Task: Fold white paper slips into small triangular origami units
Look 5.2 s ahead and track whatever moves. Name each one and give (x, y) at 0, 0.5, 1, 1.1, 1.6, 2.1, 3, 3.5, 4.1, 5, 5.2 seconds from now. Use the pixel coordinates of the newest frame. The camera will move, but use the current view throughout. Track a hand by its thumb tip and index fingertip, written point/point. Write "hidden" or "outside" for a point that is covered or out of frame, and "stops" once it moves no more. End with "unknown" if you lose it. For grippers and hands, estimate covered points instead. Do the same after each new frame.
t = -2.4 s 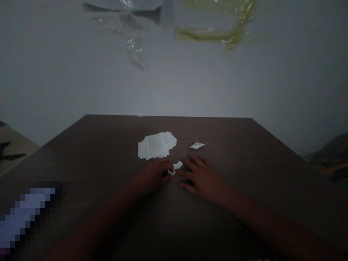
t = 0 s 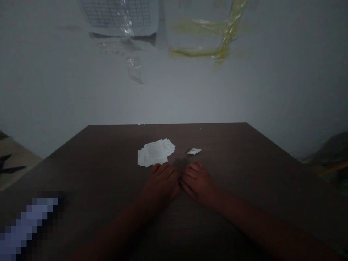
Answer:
left hand: (172, 180)/(177, 181) (167, 178)/(171, 178) (171, 179)/(174, 180) (173, 179)/(174, 183) (165, 175)/(167, 179) (169, 181)/(178, 177) (167, 181)/(173, 182) (166, 179)/(170, 181) (167, 180)/(170, 180) (166, 176)/(170, 178) (167, 177)/(173, 178)
right hand: (180, 179)/(181, 184) (182, 177)/(178, 181) (183, 175)/(180, 177) (183, 177)/(179, 178) (192, 169)/(192, 171) (180, 174)/(181, 173) (183, 181)/(182, 181) (183, 180)/(181, 180) (184, 179)/(183, 180) stops

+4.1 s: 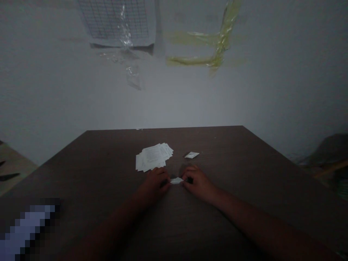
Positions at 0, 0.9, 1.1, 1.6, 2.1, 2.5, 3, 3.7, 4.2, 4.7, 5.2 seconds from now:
white paper slip: (176, 181) (177, 178) (177, 178) (175, 179) (175, 178) (178, 186) (175, 188) (173, 185) (177, 191) (176, 189) (176, 188)
left hand: (166, 184)/(169, 184) (165, 180)/(169, 182) (165, 181)/(172, 181) (165, 179)/(170, 181) (164, 182)/(174, 177) (173, 190)/(179, 190) (172, 191)/(178, 187) (172, 188)/(174, 185) (171, 191)/(176, 183) (171, 191)/(177, 181) (169, 189)/(176, 180)
right hand: (182, 182)/(182, 184) (183, 181)/(182, 180) (183, 180)/(182, 182) (182, 180)/(182, 182) (181, 180)/(183, 178) (181, 186)/(181, 184) (181, 189)/(181, 188) (181, 190)/(177, 192) (186, 187)/(175, 182) (182, 205)/(173, 181) (180, 207)/(173, 178)

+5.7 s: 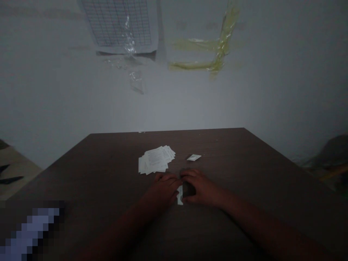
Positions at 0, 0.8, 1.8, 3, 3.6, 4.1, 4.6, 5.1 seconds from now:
white paper slip: (180, 194) (178, 195) (177, 188) (183, 191) (183, 190) (177, 185) (179, 187) (182, 191)
left hand: (174, 191)/(183, 185) (171, 197)/(179, 190) (174, 195)/(175, 191) (182, 195)/(182, 197) (174, 192)/(182, 192) (168, 189)/(176, 184) (173, 191)/(176, 184) (177, 196)/(180, 187)
right hand: (182, 204)/(177, 183) (183, 208)/(178, 191) (182, 197)/(183, 200) (187, 190)/(187, 192) (189, 183)/(188, 185) (184, 191)/(180, 191) (180, 192)/(180, 193) (180, 193)/(181, 190)

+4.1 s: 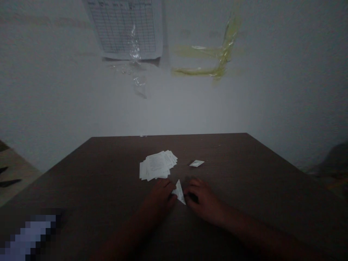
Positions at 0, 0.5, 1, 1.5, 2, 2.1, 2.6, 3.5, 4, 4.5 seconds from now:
white paper slip: (179, 192) (181, 195) (184, 199) (184, 201) (183, 199) (182, 199) (188, 197) (181, 196) (179, 194) (183, 193)
left hand: (170, 197)/(178, 192) (174, 199)/(178, 191) (180, 205)/(183, 195) (180, 203)/(184, 195) (182, 207)/(184, 194) (182, 206)/(184, 194) (182, 206)/(189, 191) (182, 195)/(181, 191) unknown

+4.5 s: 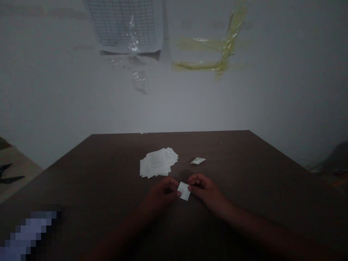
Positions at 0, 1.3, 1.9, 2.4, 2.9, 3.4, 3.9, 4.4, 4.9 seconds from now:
white paper slip: (184, 191) (180, 204) (181, 203) (183, 201) (184, 195) (184, 188) (185, 190) (184, 191) (184, 187)
left hand: (183, 195)/(178, 192) (181, 191)/(179, 189) (178, 192)/(179, 195) (179, 205)/(181, 205) (176, 194)/(180, 196) (178, 188)/(177, 192) (180, 188)/(179, 191) (180, 192)/(181, 191) (177, 187)/(177, 190)
right hand: (183, 188)/(188, 184) (185, 217)/(176, 210) (187, 203)/(181, 207) (187, 206)/(185, 210) (186, 191)/(187, 197) (186, 186)/(188, 188) (188, 185)/(195, 185) (186, 189)/(193, 190) (188, 190)/(193, 192)

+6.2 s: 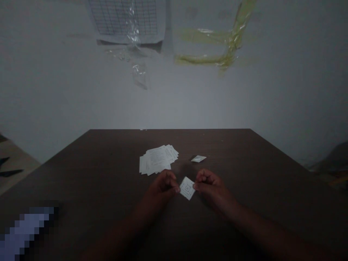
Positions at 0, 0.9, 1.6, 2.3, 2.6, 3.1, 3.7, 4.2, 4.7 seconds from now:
white paper slip: (187, 188) (183, 192) (182, 193) (184, 193) (185, 194) (185, 194) (185, 196) (184, 193) (185, 190)
left hand: (181, 187)/(175, 183) (174, 195)/(181, 196) (173, 193)/(178, 194) (177, 195)/(181, 200) (177, 195)/(180, 204) (177, 195)/(186, 202) (175, 196)/(180, 204) (177, 195)/(180, 203) (167, 191)/(179, 198)
right hand: (190, 182)/(197, 182) (187, 196)/(183, 199) (186, 193)/(183, 198) (184, 193)/(185, 198) (185, 194)/(187, 202) (186, 194)/(188, 202) (186, 195)/(186, 203) (185, 193)/(186, 202) (190, 187)/(193, 195)

